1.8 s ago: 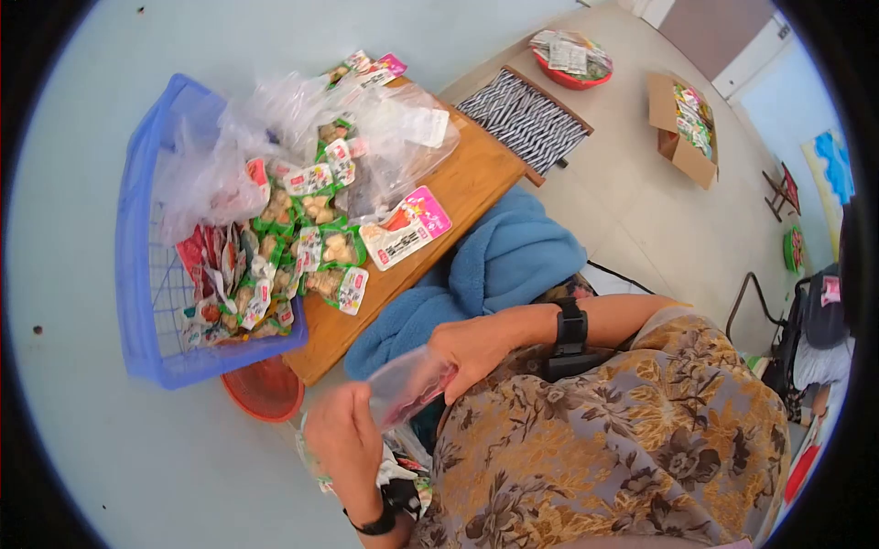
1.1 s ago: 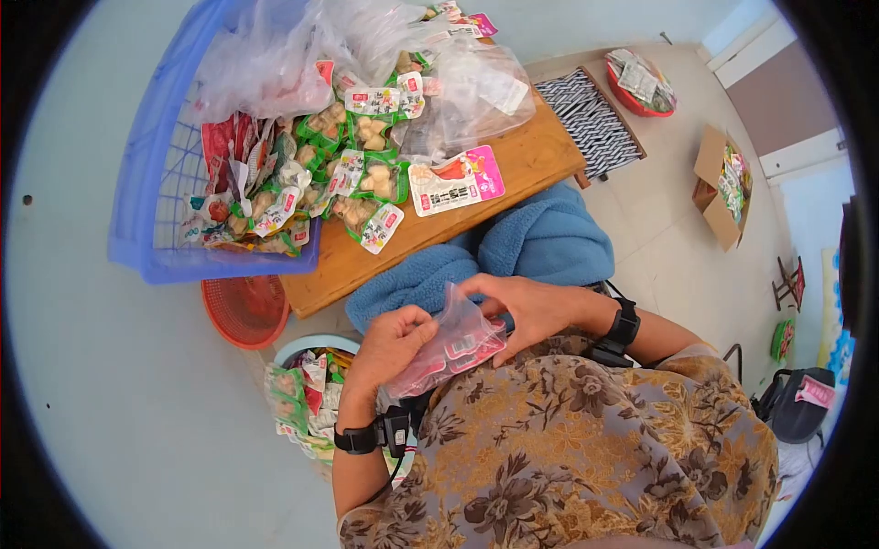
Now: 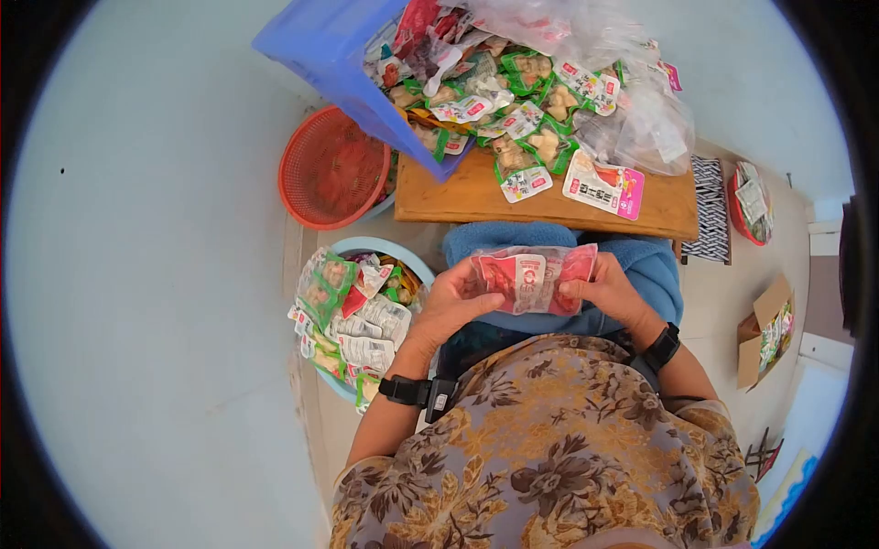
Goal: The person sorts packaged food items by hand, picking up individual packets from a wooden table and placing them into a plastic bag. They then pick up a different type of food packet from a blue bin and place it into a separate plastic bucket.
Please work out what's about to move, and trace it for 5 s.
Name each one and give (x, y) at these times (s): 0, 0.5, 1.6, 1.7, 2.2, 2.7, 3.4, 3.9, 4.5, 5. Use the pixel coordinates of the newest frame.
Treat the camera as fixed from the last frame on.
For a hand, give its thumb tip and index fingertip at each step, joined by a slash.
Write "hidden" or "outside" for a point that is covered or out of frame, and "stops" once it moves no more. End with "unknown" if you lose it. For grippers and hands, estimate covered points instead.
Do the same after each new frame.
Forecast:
clear bag of red snack packets: (533, 280) (474, 308) (373, 316) stops
empty clear zip bag: (651, 135) (651, 135) (651, 135) (651, 135) (651, 135) (660, 127) (717, 144) (593, 238) (568, 271) (561, 241)
left hand: (502, 299)/(501, 264) (444, 314)/(445, 291) (338, 326)/(307, 316) (351, 302)/(319, 287) (540, 211)/(532, 171) (588, 241)/(586, 213) (597, 229)/(585, 202) (547, 212)/(549, 206) (534, 248)/(535, 255) (531, 220)/(537, 218)
right hand: (562, 288)/(561, 284) (510, 287)/(497, 278) (549, 277)/(533, 273) (554, 275)/(537, 270) (632, 231)/(618, 222) (670, 182)/(677, 160) (757, 188)/(749, 178) (669, 225)/(655, 235) (637, 163)/(638, 161) (632, 222)/(623, 214)

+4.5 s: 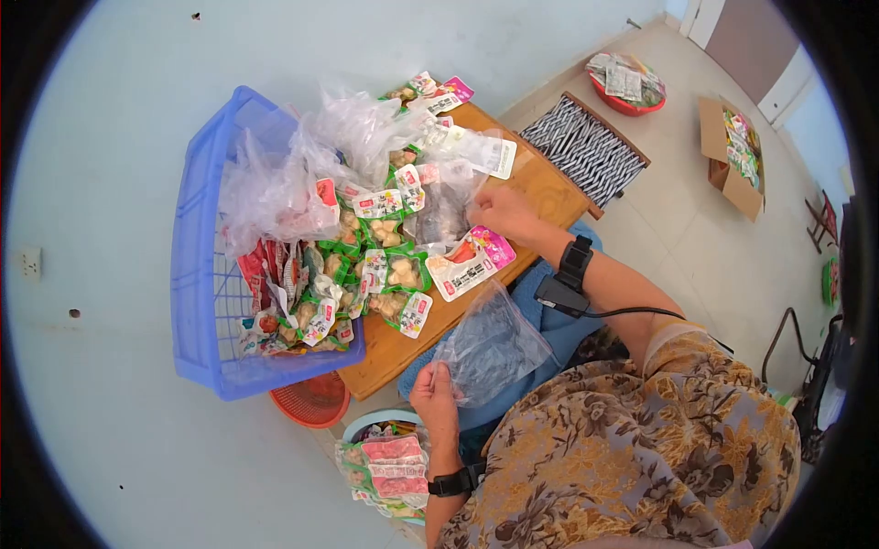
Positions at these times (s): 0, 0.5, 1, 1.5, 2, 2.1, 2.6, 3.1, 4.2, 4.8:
empty clear zip bag: (490, 346) (438, 356) (453, 362) (438, 357) (434, 341) (436, 339) (437, 327) (452, 309) (450, 295) (450, 295)
clear bag of dark snack packets: (444, 203) (444, 203) (444, 203) (444, 203) (444, 209) (445, 209) (444, 211) (438, 212) (438, 206) (455, 247)
dark meat snack packet: hidden hidden hidden hidden hidden hidden hidden hidden (453, 184) (466, 229)
left hand: (441, 364)/(449, 365) (404, 368)/(412, 359) (412, 376)/(420, 361) (396, 373)/(401, 367) (403, 368)/(387, 359) (407, 366)/(389, 358) (440, 356)/(388, 342) (457, 336)/(413, 312) (453, 278)/(433, 259) (429, 319)/(398, 293)
right hand: (473, 217)/(475, 210) (487, 290)/(482, 283) (495, 304)/(484, 313) (483, 266)/(479, 269) (462, 204)/(473, 209) (460, 205)/(472, 207) (455, 211)/(461, 205) (429, 223)/(424, 213) (441, 184)/(417, 181) (465, 236)/(437, 219)

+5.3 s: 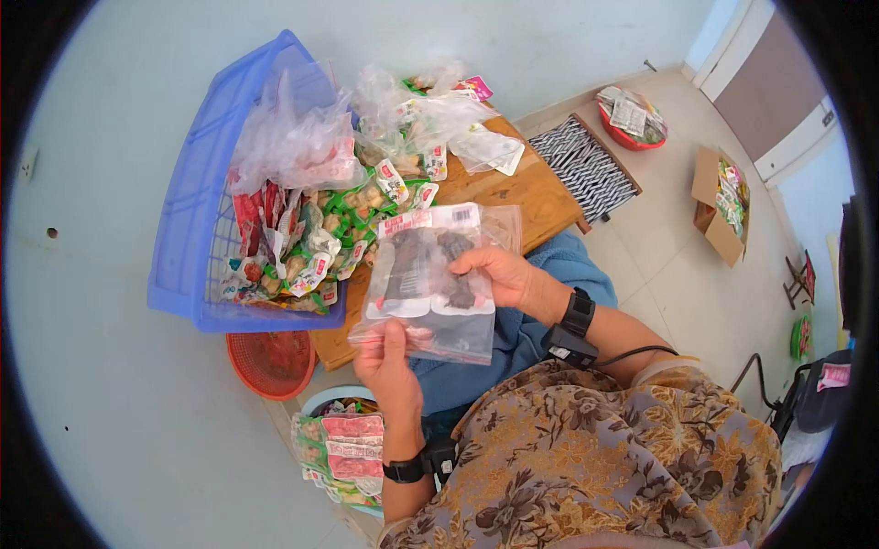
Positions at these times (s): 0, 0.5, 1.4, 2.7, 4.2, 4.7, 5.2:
clear bag of dark snack packets: (431, 281) (383, 352) (468, 301) (435, 307) (431, 321) (455, 312) (452, 314)
dark meat snack packet: (459, 264) (463, 270) (471, 281) (451, 284) (437, 231) (555, 297) (506, 315)
left hand: (389, 324)/(400, 318) (344, 323)/(358, 341) (486, 308)/(487, 312) (446, 312)/(445, 310) (476, 317)/(473, 316) (486, 309)/(482, 308) (496, 310)/(492, 308)
right hand: (455, 266)/(429, 249) (424, 322)/(428, 316) (482, 285)/(474, 291) (484, 273)/(465, 252) (494, 221)/(487, 229) (600, 280)/(592, 285) (548, 295)/(541, 302)

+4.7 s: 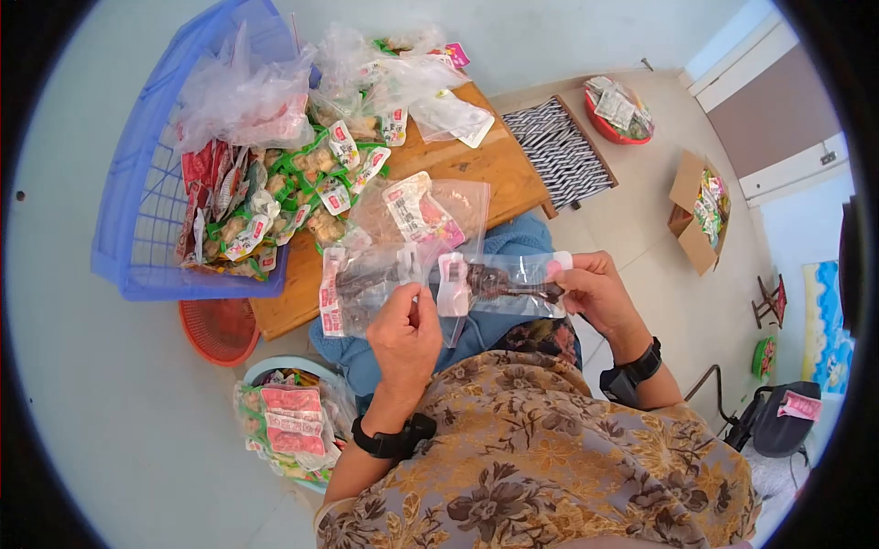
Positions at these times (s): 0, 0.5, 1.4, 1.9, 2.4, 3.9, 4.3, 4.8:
clear bag of dark snack packets: (385, 291) (381, 293) (381, 290) (382, 290) (381, 291) (398, 307) (336, 357) (332, 370)
dark meat snack packet: (504, 284) (448, 298) (377, 272) (380, 270) (374, 271) (401, 306) (367, 350) hidden
left hand: (424, 290)/(420, 288) (435, 292)/(430, 289) (445, 297)/(441, 288) (446, 296)/(442, 288) (447, 297)/(444, 291) (381, 257)/(378, 254) (248, 378)/(247, 379) (252, 385)/(258, 383)
right hand: (558, 271)/(549, 276) (497, 281)/(488, 288) (418, 314)/(419, 308) (425, 316)/(424, 309) (420, 312)/(403, 291) (468, 372)/(467, 353) (444, 339)/(441, 337) (407, 334)/(397, 318)

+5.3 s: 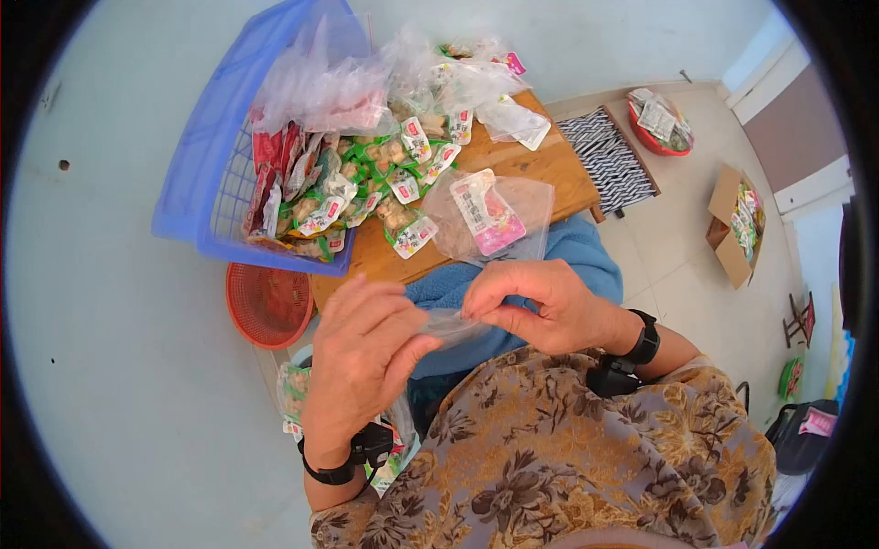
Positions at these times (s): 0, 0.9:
left hand: (435, 343)/(421, 316) (446, 360)/(435, 355)
right hand: (487, 317)/(471, 305) (485, 348)/(463, 335)

